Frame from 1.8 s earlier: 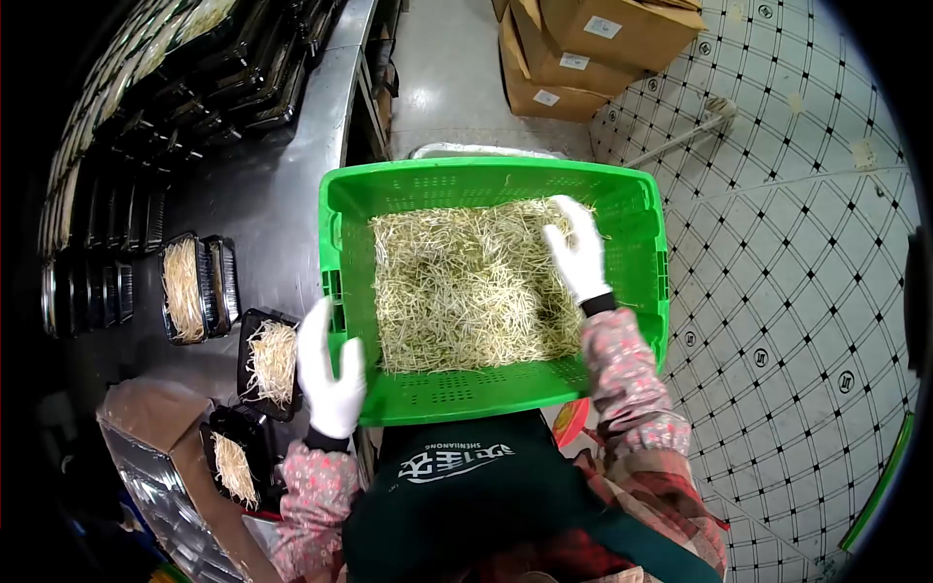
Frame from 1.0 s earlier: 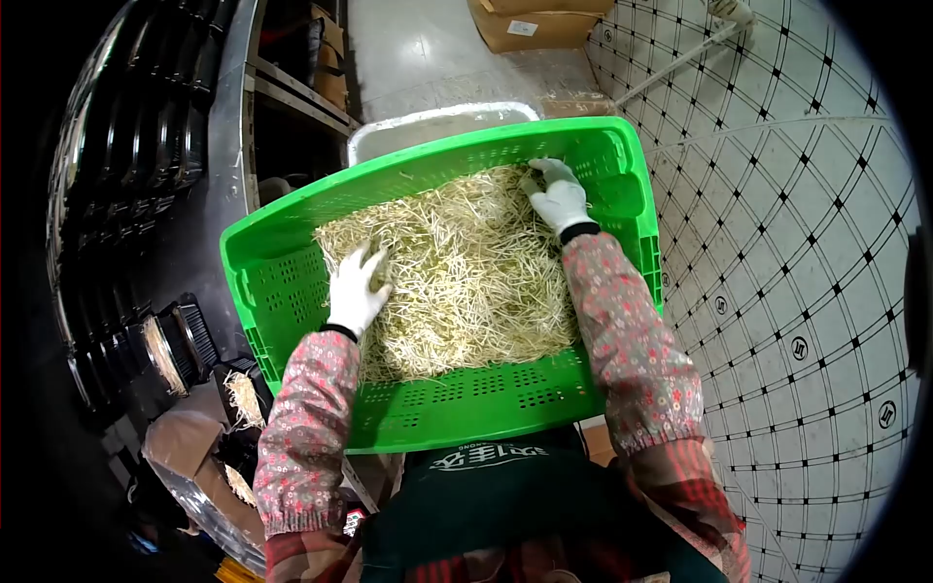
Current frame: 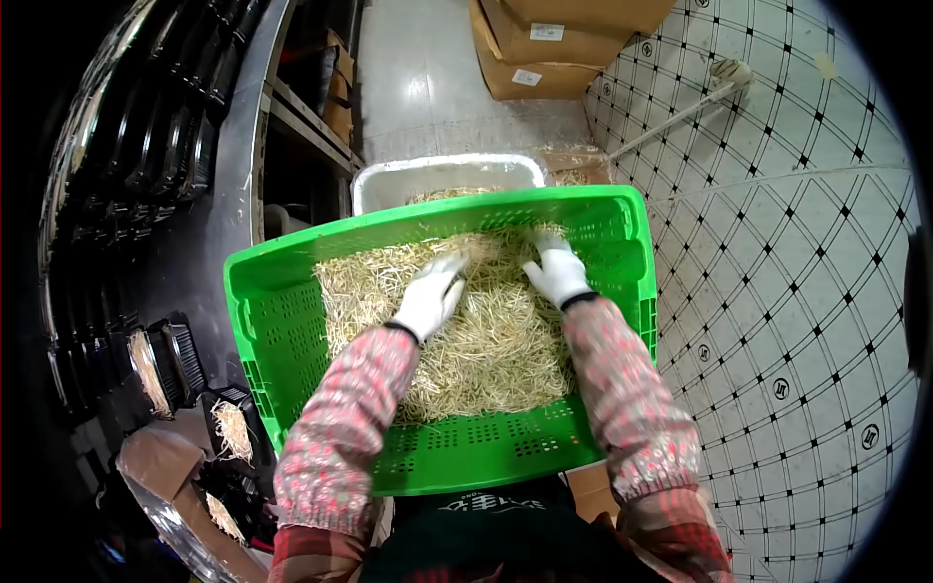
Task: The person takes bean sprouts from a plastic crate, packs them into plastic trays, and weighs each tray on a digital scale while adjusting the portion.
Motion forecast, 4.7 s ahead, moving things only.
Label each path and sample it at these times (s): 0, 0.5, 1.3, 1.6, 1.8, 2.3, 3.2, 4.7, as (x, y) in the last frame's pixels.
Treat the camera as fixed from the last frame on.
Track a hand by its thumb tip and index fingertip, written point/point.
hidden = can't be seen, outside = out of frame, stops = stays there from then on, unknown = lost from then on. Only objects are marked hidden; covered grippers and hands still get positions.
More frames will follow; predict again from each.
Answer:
black plastic tray of sprouts: (226, 514) (226, 514) (226, 514) (226, 514) (226, 514) (226, 514) (226, 514) (275, 575)
handful of bean sprouts: hidden hidden (424, 362) (402, 318) (389, 334) (400, 330) (386, 334) (238, 475)
left hand: (461, 283)/(466, 257) (460, 403)/(449, 339) (398, 393)/(387, 346) (374, 413)/(377, 377) (381, 426)/(365, 368) (382, 353)/(370, 309) (302, 467)/(282, 443) outside
right hand: (524, 261)/(531, 242) (514, 357)/(521, 301) (454, 379)/(436, 341) (431, 340)/(419, 298) (426, 360)/(419, 284) (430, 342)/(418, 304) (384, 350)/(393, 294) (261, 519)/(228, 487)

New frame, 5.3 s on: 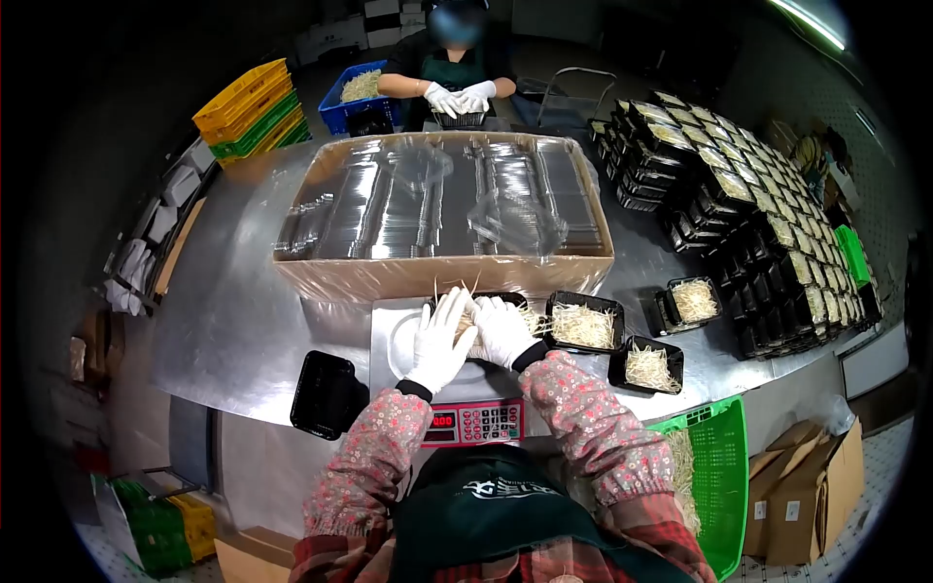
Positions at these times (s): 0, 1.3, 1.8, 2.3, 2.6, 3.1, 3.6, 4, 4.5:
left hand: (467, 329)/(457, 292) (394, 315)/(381, 297) (468, 327)/(461, 301) (469, 319)/(465, 299) (412, 294)/(398, 277) (499, 343)/(496, 301) (419, 306)/(405, 290) (417, 299)/(411, 292) (460, 316)/(450, 283)
right hand: (466, 349)/(470, 302) (560, 325)/(569, 274) (497, 346)/(482, 298) (547, 314)/(552, 312) (591, 343)/(599, 306) (527, 339)/(525, 331) (601, 324)/(605, 311) (501, 385)/(503, 374) (583, 318)/(581, 306)

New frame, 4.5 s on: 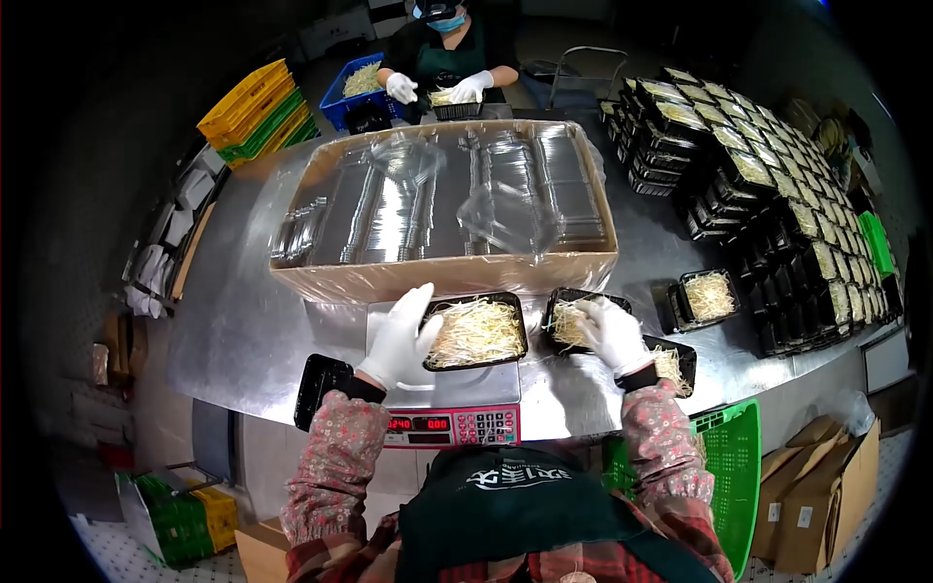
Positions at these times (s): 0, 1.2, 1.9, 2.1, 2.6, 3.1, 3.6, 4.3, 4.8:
black plastic tray of sprouts: (474, 332) (474, 332) (474, 331) (474, 330) (474, 329) (473, 336) (464, 347) (462, 353) (462, 355)
clear plastic lid: (507, 219) (500, 191) (474, 328) (473, 327) (474, 327) (473, 334) (464, 345) (462, 351) (462, 354)
handful of bean sprouts: (474, 332) (474, 332) (473, 332) (473, 330) (474, 329) (473, 338) (465, 347) (462, 353) (460, 355)
left hand: (443, 323)/(433, 289) (390, 298)/(399, 281) (427, 318)/(421, 304) (423, 308)/(422, 302) (429, 308)/(432, 304) (422, 328)/(425, 321) (427, 342)/(424, 337) (425, 299)/(419, 319) (413, 336)/(412, 344)
right hand: (578, 323)/(577, 309) (519, 215)/(522, 209) (515, 297)/(521, 289) (509, 294)/(516, 293) (507, 292)/(509, 295) (503, 288)/(503, 290) (476, 291)/(491, 299) (458, 291)/(478, 306) (465, 291)/(480, 302)

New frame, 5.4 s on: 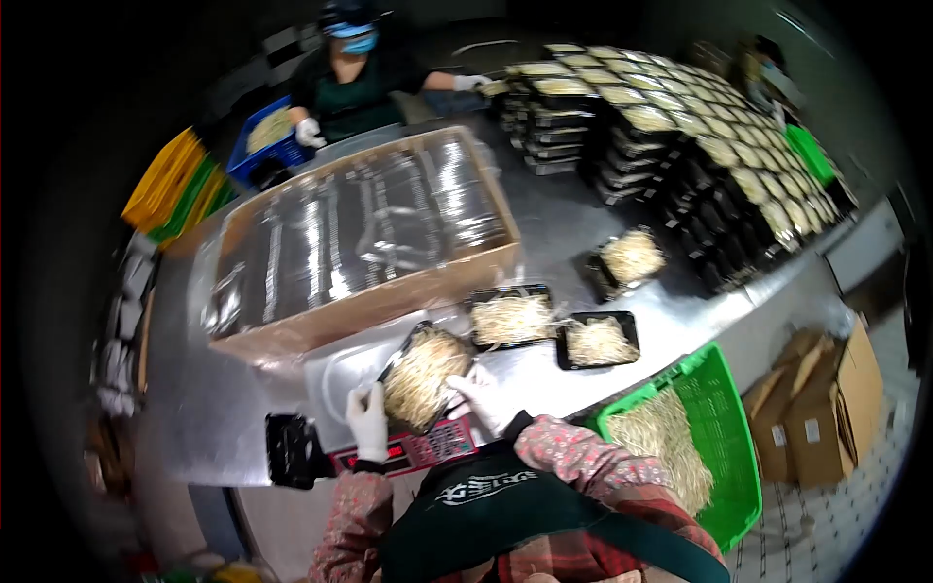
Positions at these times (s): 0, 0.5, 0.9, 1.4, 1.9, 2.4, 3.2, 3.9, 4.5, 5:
black plastic tray of sprouts: (427, 376) (633, 237) stops
clear plastic lid: (427, 375) (634, 234) stops
handful of bean sprouts: (427, 376) (632, 235) (637, 236) stops
left hand: (369, 385)/(373, 392) (450, 341)/(437, 319) (496, 390)/(485, 355) (509, 352)/(520, 313) (645, 464)/(678, 442) (625, 472)/(641, 460) (687, 481)/(699, 464) (680, 473)/(682, 469) (681, 486)/(687, 475) (634, 511)/(661, 495)
right hand: (450, 378)/(460, 381) (657, 241)/(662, 251) (670, 242)/(666, 253) (718, 482)/(717, 481) (683, 499)/(705, 498) (688, 486)/(706, 481) (702, 482)/(699, 491) (692, 486)/(693, 487) (690, 489)/(696, 489) (642, 530)/(664, 506)

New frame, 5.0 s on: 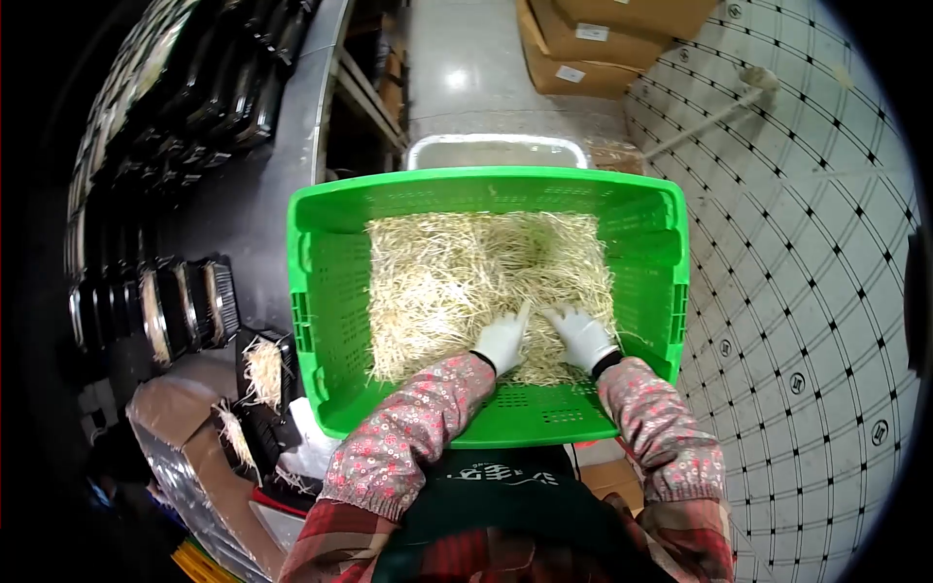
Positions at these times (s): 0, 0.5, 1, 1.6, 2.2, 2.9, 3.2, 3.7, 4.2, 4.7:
black plastic tray of sprouts: (241, 440) (241, 440) (241, 440) (241, 440) (241, 440) (241, 440) (241, 437) (233, 493) (260, 533) (281, 566)
handful of bean sprouts: (542, 338) (444, 325) (460, 308) (452, 301) (436, 297) (412, 347) (413, 341) (412, 335) (230, 520) (280, 582)
left hand: (520, 361)/(526, 308) (422, 363)/(417, 295) (418, 362)/(411, 340) (440, 331)/(426, 264) (412, 344)/(410, 303) (240, 480)/(232, 488) (247, 467)/(247, 466) (239, 524)/(238, 511) (260, 552)/(251, 542) (281, 574)/(273, 567)
right hand: (559, 355)/(546, 310) (480, 354)/(454, 288) (501, 290)/(493, 273) (483, 327)/(475, 275) (477, 309)/(461, 275) (436, 365)/(426, 305) (435, 358)/(433, 306) (432, 354)/(431, 307) (268, 499)/(231, 465) (288, 554)/(276, 555)

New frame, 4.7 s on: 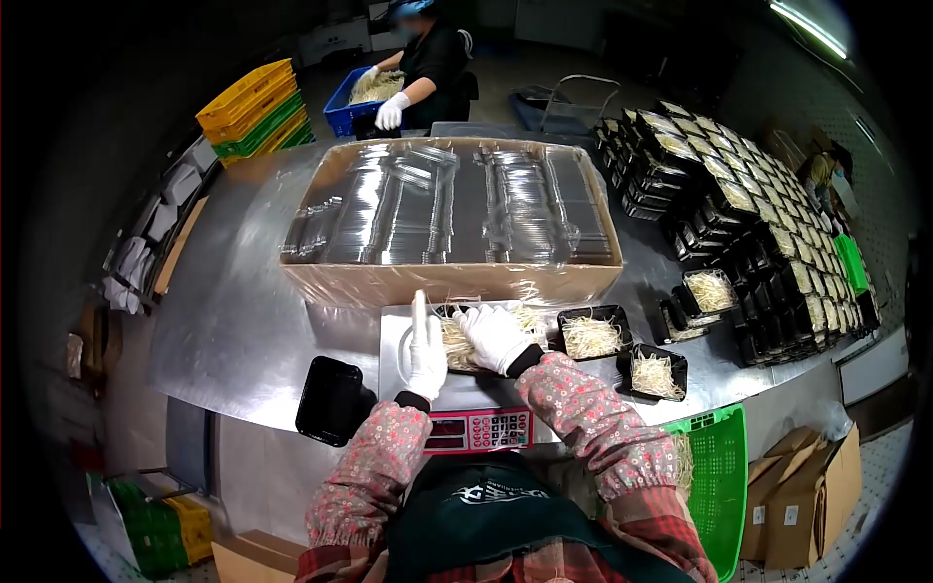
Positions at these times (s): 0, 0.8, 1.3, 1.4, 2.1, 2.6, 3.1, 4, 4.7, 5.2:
black plastic tray of sprouts: (474, 338) (493, 340) (493, 340) (493, 340) (493, 340) (493, 340) (493, 340) (492, 338) (489, 337) (439, 334)
handful of bean sprouts: (461, 332) (506, 339) (507, 343) (507, 343) (490, 338) (495, 339) (500, 338) (506, 337) (493, 337) (451, 332)
small tuft of bean sprouts: hidden hidden (609, 313) (605, 321) (613, 335) stops
left hand: (440, 321)/(435, 302) (475, 338)/(475, 312) (468, 338)/(463, 310) (440, 335)/(432, 309) (472, 345)/(467, 320) (474, 345)/(465, 322) (470, 344)/(460, 319) (516, 355)/(504, 314) (487, 337)/(484, 314) (435, 335)/(430, 314)
right hand: (472, 345)/(468, 324) (527, 336)/(530, 334) (612, 319)/(616, 313) (614, 331)/(616, 323) (479, 365)/(483, 319) (516, 363)/(500, 317) (571, 318)/(575, 314) (567, 330)/(567, 327) (492, 336)/(500, 316) (498, 406)/(484, 377)

